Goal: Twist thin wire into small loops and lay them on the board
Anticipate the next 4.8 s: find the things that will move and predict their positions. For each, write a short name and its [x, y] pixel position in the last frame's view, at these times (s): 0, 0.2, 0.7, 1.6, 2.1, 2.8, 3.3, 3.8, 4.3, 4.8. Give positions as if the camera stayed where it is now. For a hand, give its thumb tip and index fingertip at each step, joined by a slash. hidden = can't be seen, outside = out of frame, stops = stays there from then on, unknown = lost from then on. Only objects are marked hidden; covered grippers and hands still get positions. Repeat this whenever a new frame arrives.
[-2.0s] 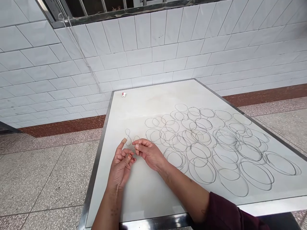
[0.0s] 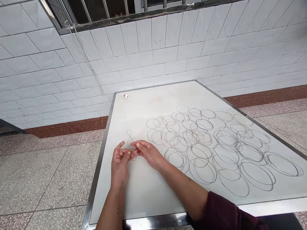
right hand: [137, 143]/[131, 145] [137, 144]/[131, 145] [135, 146]/[131, 144] [133, 149]/[133, 147] [132, 149]/[135, 148] [132, 151]/[134, 149] stops

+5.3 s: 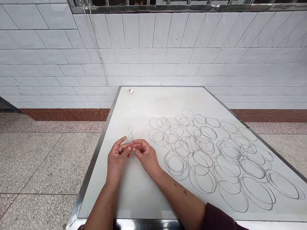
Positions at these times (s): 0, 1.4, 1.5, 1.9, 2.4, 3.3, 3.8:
thin wire twisted into a figure-eight loop: [132, 148] [149, 197] [152, 207] outside outside outside [156, 223]
left hand: [131, 146]/[126, 137] [148, 194]/[144, 172] [153, 204]/[147, 180] outside/[158, 207] outside/[161, 205] outside/[155, 198] [165, 227]/[146, 188]
right hand: [134, 149]/[132, 144] [152, 188]/[147, 191] [156, 199]/[152, 202] outside outside outside [175, 224]/[164, 217]

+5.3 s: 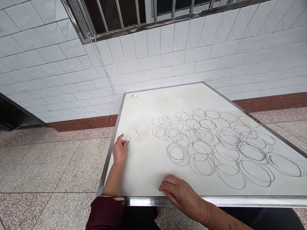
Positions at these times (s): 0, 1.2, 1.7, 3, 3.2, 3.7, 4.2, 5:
thin wire twisted into a figure-eight loop: [128, 142] [128, 138] [127, 138] [147, 164] [149, 169] [162, 180] [176, 188] [182, 193]
left hand: [126, 142]/[123, 134] [125, 140]/[124, 132] [123, 140]/[122, 132] [144, 162]/[133, 149] [147, 165]/[138, 153] [162, 178]/[153, 162] [175, 189]/[164, 172] [181, 190]/[171, 173]
right hand: [167, 191]/[160, 193] [165, 191]/[161, 195] [165, 191]/[161, 194] [153, 160]/[153, 163] [156, 171]/[153, 167] [167, 186]/[167, 184] [180, 193]/[180, 190] [189, 195]/[186, 194]

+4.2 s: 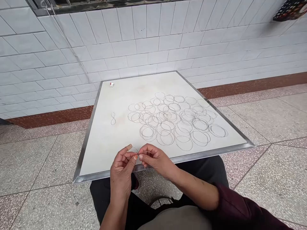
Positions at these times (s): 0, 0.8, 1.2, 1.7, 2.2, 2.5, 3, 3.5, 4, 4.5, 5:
left hand: [136, 155]/[130, 146] [141, 156]/[136, 146] [140, 155]/[136, 148] [139, 155]/[135, 148] [143, 157]/[136, 149] [144, 156]/[136, 150] [145, 156]/[137, 149] [144, 156]/[138, 150] [142, 156]/[135, 147] [141, 156]/[134, 146] [139, 157]/[129, 145]
right hand: [139, 157]/[141, 156] [146, 157]/[146, 158] [146, 158]/[144, 159] [145, 156]/[141, 159] [146, 155]/[140, 155] [146, 155]/[140, 154] [145, 154]/[140, 155] [145, 155]/[141, 160] [145, 160]/[145, 159] [146, 159]/[143, 160] [146, 162]/[141, 163]

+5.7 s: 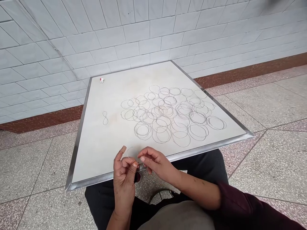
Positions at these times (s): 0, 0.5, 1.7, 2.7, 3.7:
thin wire twisted into a figure-eight loop: [137, 161] [139, 160] [132, 160] [129, 162] [135, 160]
left hand: [136, 162]/[124, 148] [139, 161]/[129, 148] [130, 161]/[123, 150] [127, 163]/[117, 154] [133, 162]/[123, 151]
right hand: [140, 159]/[138, 160] [141, 158]/[142, 163] [133, 165]/[134, 163] [131, 164]/[133, 167] [135, 160]/[138, 166]

